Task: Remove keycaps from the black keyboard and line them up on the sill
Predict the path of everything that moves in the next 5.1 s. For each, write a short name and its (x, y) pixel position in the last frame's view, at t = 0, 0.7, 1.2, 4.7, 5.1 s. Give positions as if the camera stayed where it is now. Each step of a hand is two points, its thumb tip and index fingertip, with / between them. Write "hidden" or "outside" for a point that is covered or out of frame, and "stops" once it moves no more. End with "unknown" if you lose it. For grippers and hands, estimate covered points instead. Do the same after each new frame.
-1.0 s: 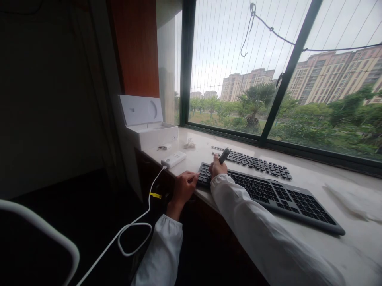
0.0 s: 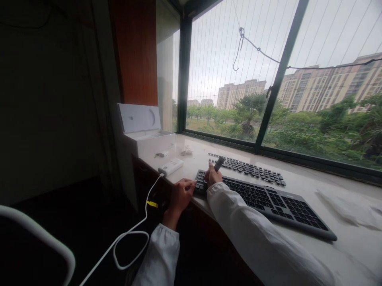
left hand: (196, 182)/(199, 184) (196, 183)/(197, 182) (198, 184)/(198, 181) (202, 188)/(202, 182) (202, 188)/(202, 182)
right hand: (209, 161)/(212, 171) (206, 161)/(207, 171) (204, 162)/(203, 175) (210, 163)/(212, 169) (208, 162)/(210, 168)

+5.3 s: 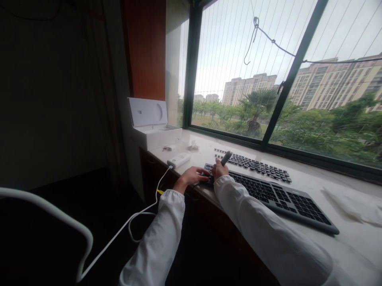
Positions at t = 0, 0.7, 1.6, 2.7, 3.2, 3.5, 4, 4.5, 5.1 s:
dark gray handheld prying tool: (226, 159) (222, 158) hidden (220, 156) (230, 153) (238, 151) (228, 171) (224, 169) (224, 168)

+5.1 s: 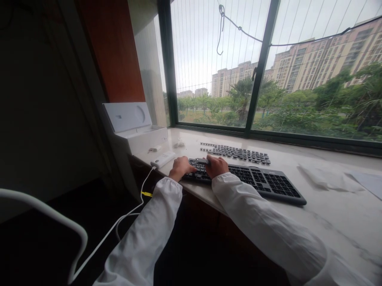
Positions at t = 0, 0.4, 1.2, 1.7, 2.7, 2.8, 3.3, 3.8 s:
dark gray handheld prying tool: (204, 161) (203, 162) (210, 158) (205, 151) (204, 152) (201, 151) (183, 156) (180, 157)
left hand: (196, 170)/(187, 165) (197, 172)/(189, 166) (190, 169)/(193, 169) (189, 171)/(190, 169) (191, 173)/(189, 169) (190, 173)/(189, 168) stops
right hand: (205, 160)/(207, 163) (205, 160)/(207, 163) (207, 157)/(209, 160) (195, 149)/(199, 156) (195, 148)/(196, 156) (194, 148)/(195, 157) (182, 159)/(182, 163) (181, 161)/(180, 163)

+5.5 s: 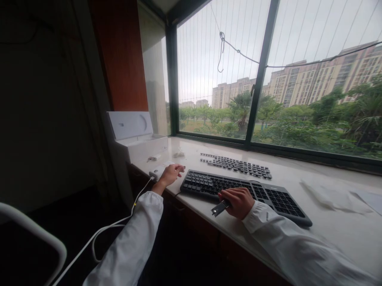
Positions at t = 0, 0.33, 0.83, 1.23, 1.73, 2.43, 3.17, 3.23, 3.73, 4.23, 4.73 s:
dark gray handheld prying tool: (221, 207) (221, 208) (220, 204) (219, 204) (220, 204) (219, 204) (221, 186) (222, 186) (220, 188) (221, 186) (219, 199)
wide black keycap: hidden (191, 172) hidden hidden hidden hidden hidden hidden (208, 192) stops
left hand: (185, 167)/(185, 169) (194, 169)/(195, 173) (196, 176)/(197, 177) (193, 180)/(195, 178) (192, 183)/(194, 180) (192, 178)/(195, 175) (214, 185)/(216, 183) (214, 185)/(217, 183) (212, 188)/(215, 188) (212, 188)/(215, 191) (208, 189)/(211, 192)
right hand: (221, 196)/(225, 200) (222, 197)/(224, 200) (222, 196)/(224, 199) (223, 197)/(224, 199) (222, 197)/(223, 199) (222, 196)/(224, 199) (219, 188)/(217, 186) (219, 188)/(217, 187) (220, 193)/(215, 192) (215, 191)/(215, 195) (220, 199)/(212, 194)

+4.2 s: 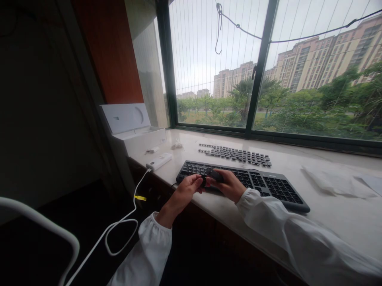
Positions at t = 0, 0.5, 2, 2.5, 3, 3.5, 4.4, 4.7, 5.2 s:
dark gray handheld prying tool: (215, 176) (213, 188) (213, 183) (195, 163) (194, 163) (191, 166) (190, 168) stops
wide black keycap: (203, 182) (202, 183) (208, 196) stops
left hand: (205, 178)/(209, 181) (201, 179)/(205, 181) (197, 179)/(197, 177) (177, 169)/(178, 170) (182, 169)/(181, 170) (181, 169)/(180, 170) (183, 170)/(178, 173) (180, 169)/(180, 171) (179, 168)/(182, 170)
right hand: (208, 180)/(209, 184) (214, 189)/(206, 184) (212, 185)/(203, 182) (193, 166)/(199, 169) (192, 166)/(199, 169) (189, 169)/(196, 172) (189, 171)/(194, 173) (190, 171)/(193, 173) (193, 172)/(190, 172)

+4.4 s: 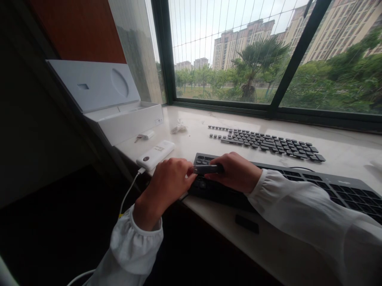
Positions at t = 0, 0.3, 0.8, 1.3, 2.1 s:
dark gray handheld prying tool: (207, 169) (206, 171) (205, 173) (204, 182) (218, 195)
left hand: (197, 174)/(189, 177) (192, 172)/(191, 174) (191, 172)/(195, 173) (195, 174)/(195, 175) (181, 178)/(191, 172)
right hand: (208, 175)/(215, 177) (209, 175)/(212, 177) (213, 177)/(208, 175) (213, 179)/(205, 177) (219, 181)/(205, 180)

